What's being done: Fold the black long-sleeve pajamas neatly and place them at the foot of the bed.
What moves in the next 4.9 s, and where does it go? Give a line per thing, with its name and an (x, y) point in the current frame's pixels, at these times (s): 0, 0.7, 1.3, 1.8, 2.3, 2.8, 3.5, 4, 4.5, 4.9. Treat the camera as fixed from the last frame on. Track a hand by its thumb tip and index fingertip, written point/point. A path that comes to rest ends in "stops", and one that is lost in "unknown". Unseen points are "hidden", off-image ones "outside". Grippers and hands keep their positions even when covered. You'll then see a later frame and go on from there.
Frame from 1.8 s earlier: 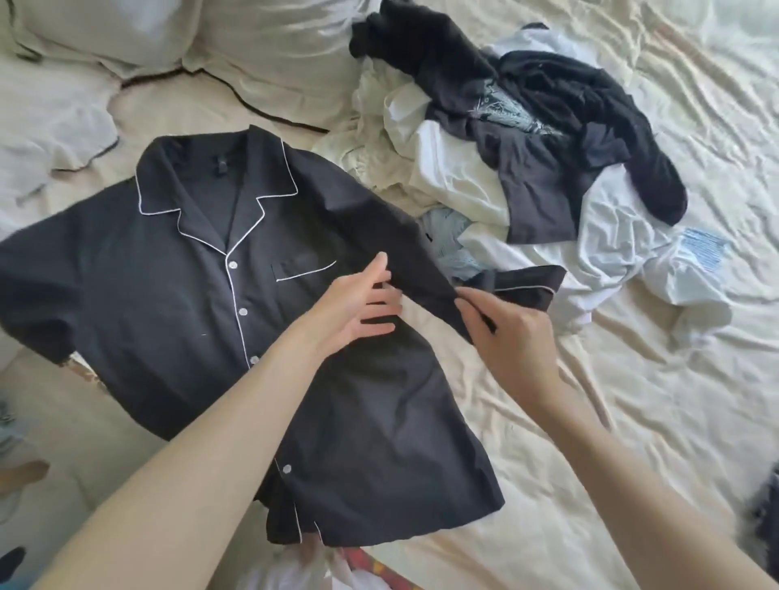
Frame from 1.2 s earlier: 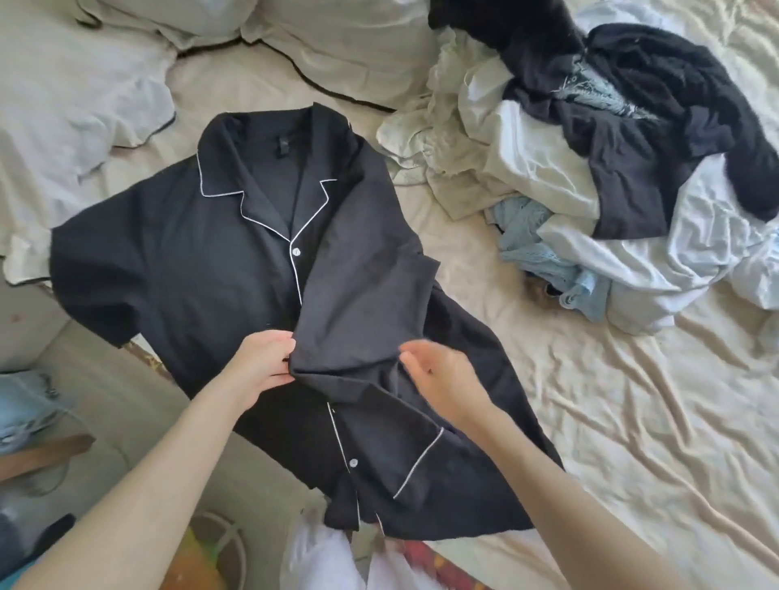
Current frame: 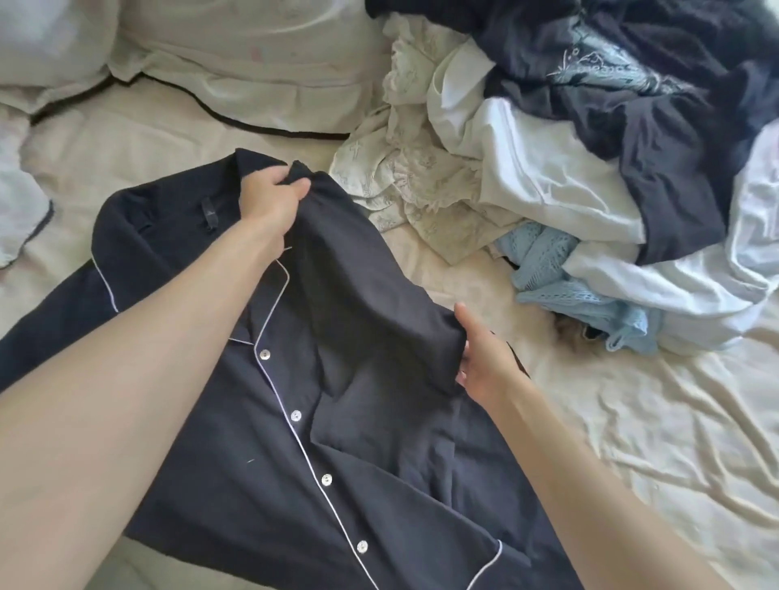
black pajama shirt with white piping: (304, 432) (311, 421) (317, 424) (307, 445) (306, 504) (311, 491) (311, 464) (296, 489) (257, 464) (220, 481)
left hand: (305, 179)/(309, 174) (343, 152)/(346, 146) (336, 339)/(315, 318) (333, 458)/(340, 460) (325, 565)/(325, 570) outside (316, 565)/(313, 569) (80, 562)/(74, 531) outside outside
right hand: (452, 306)/(438, 321) (478, 282)/(471, 284) (447, 386)/(452, 388) (444, 533)/(452, 525) outside outside/(440, 568) (401, 542)/(382, 489) (265, 529)/(248, 471) (164, 470)/(145, 414) (167, 469)/(148, 412)

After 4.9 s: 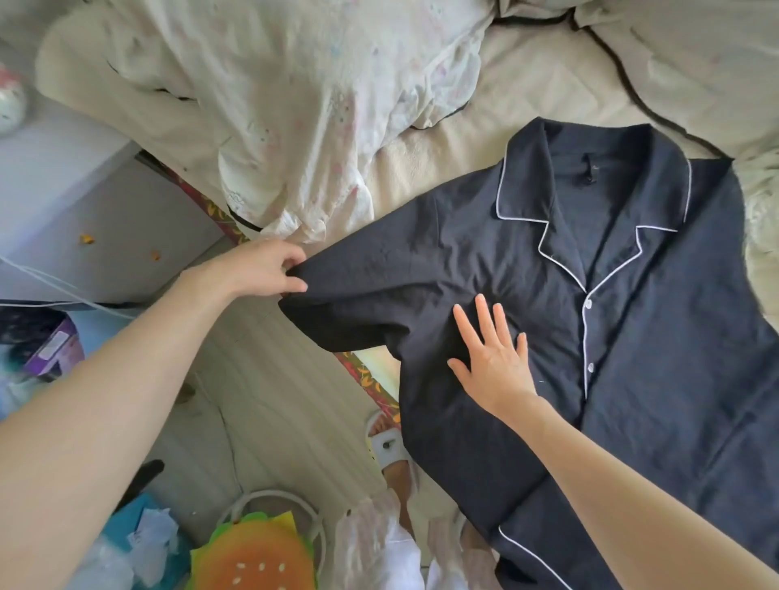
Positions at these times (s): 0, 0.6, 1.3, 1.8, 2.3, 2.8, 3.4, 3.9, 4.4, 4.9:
black pajama shirt with white piping: (578, 389) (625, 425) (611, 410) (615, 414) (586, 397) (648, 438) (581, 388) (567, 380) (589, 395) (577, 386)
left hand: (307, 285)/(294, 283) (447, 305)/(428, 311) (451, 369)/(443, 328) (587, 419)/(577, 397) (537, 466)/(497, 416) outside (631, 520)/(649, 469) (625, 538)/(635, 519) (439, 417)/(406, 396) (425, 414)/(409, 410)
right hand: (451, 356)/(461, 302) (495, 371)/(510, 318) (583, 466)/(600, 420) (596, 473)/(614, 431) (654, 534)/(667, 485) (768, 542)/(738, 520) (719, 483)/(706, 488) (727, 552)/(717, 560) (638, 528)/(647, 482) (617, 523)/(633, 484)

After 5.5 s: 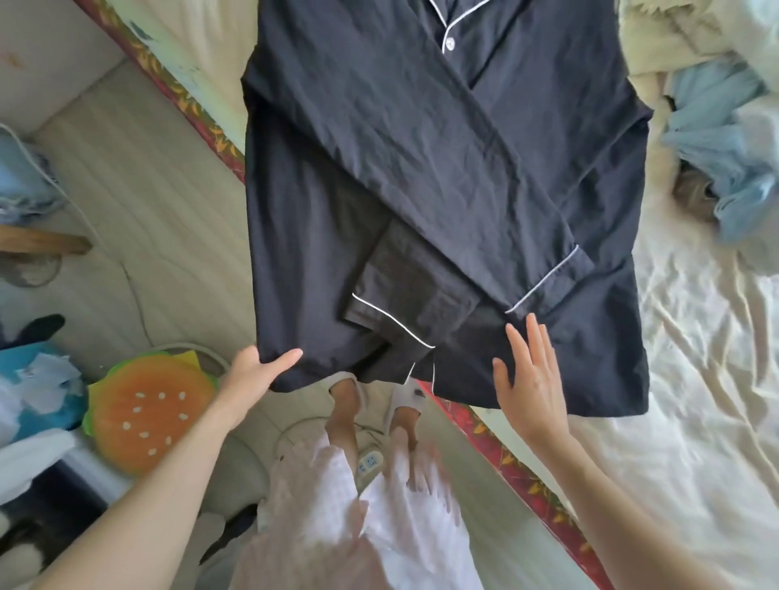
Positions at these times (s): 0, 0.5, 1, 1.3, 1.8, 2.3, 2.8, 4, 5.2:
black pajama shirt with white piping: (444, 170) (446, 173) (471, 186) (501, 189) (503, 96) outside (457, 2) (450, 36) (431, 29)
left hand: (305, 352)/(289, 352) (314, 393)/(310, 384) (308, 395)/(300, 382) (292, 306)/(290, 294) outside outside outside outside (415, 118)/(403, 93)
right hand: (502, 358)/(512, 328) (633, 379)/(638, 379) (666, 390)/(661, 385) (746, 314)/(737, 307) outside outside outside outside (642, 145)/(635, 157)

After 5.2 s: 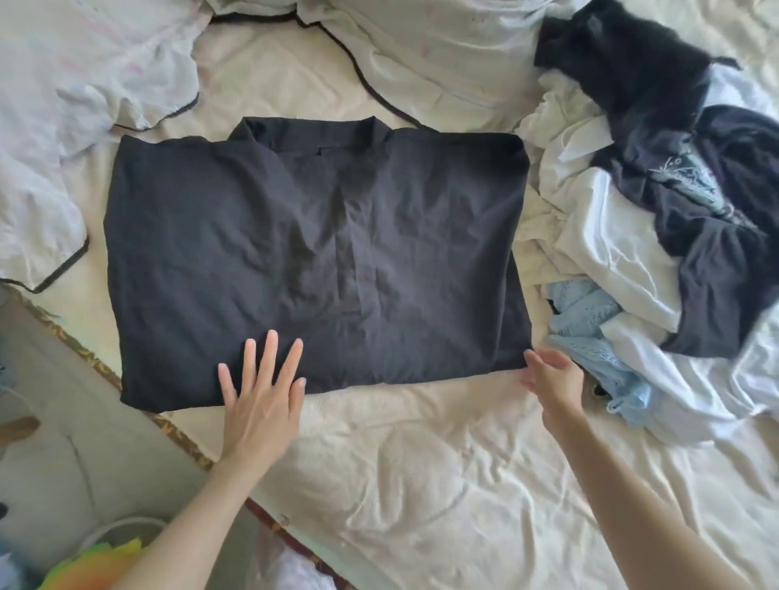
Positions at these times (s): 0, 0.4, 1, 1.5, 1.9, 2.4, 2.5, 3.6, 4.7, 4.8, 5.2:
black pajama shirt with white piping: (323, 262) (324, 257) (339, 262) (333, 261) (322, 275) (416, 251) (421, 247) (431, 262) (426, 370) (419, 352) (417, 342)
left hand: (301, 376)/(292, 342) (292, 368)/(284, 328) (189, 400)/(169, 360) (146, 391)/(155, 390) (110, 381)/(105, 377) (532, 317)/(535, 303) (540, 359)/(557, 322) (370, 351)/(366, 350) (331, 361)/(335, 375) (338, 320)/(337, 335) (349, 305)/(326, 321)
right hand: (527, 353)/(524, 359) (554, 359)/(548, 355) (323, 400)/(318, 355) (317, 396)/(312, 353) (320, 384)/(320, 365) (548, 319)/(515, 318) (566, 317)/(527, 320) (518, 358)/(520, 357) (551, 393)/(548, 392) (544, 347)/(539, 339) (457, 376)/(463, 337)

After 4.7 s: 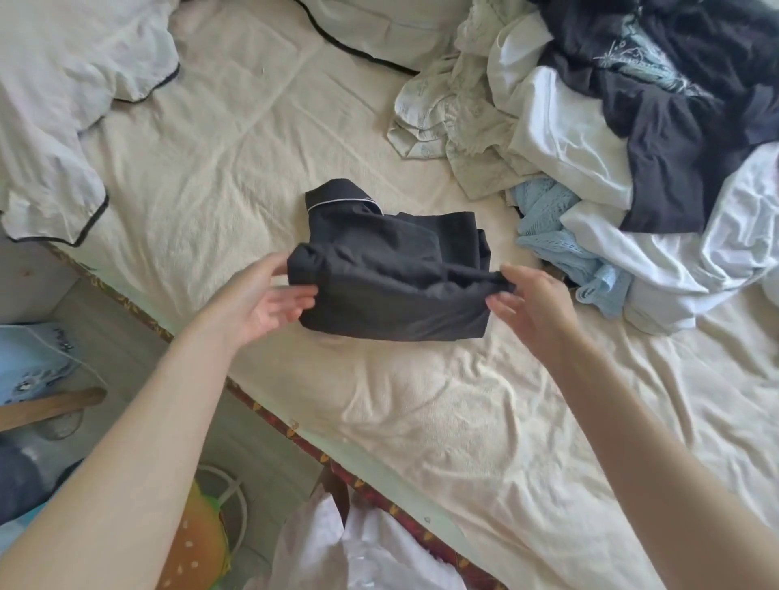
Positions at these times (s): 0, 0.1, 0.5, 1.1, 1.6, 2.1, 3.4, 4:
black pajama shirt with white piping: (396, 274) (393, 264) (394, 258) (393, 261) (394, 269) (453, 442) outside outside
left hand: (296, 253)/(304, 268) (303, 225)/(307, 242) (323, 226)/(308, 246) (319, 239)/(313, 246) (323, 248)/(319, 241) (368, 379)/(367, 366) outside outside
right hand: (497, 267)/(498, 270) (489, 228)/(491, 228) (425, 278)/(428, 243) (476, 252)/(482, 257) (474, 265)/(478, 260) (573, 479)/(572, 464) outside outside

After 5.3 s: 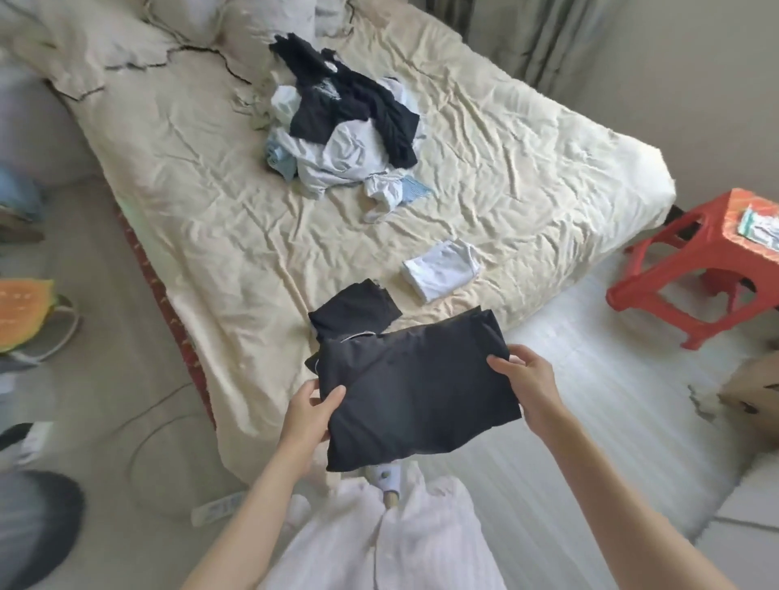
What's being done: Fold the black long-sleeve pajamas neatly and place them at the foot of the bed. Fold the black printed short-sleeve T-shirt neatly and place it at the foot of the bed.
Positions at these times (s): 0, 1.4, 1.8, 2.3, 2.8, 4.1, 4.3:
black pajama shirt with white piping: (416, 389) (350, 319) (354, 313) stops
left hand: (341, 385)/(338, 383) (347, 331)/(331, 308) (317, 338)/(294, 324) (123, 453)/(79, 440) outside outside outside
right hand: (488, 358)/(486, 351) (367, 309)/(356, 291) (336, 299)/(323, 274) (150, 399)/(125, 364) outside outside outside/(3, 65)

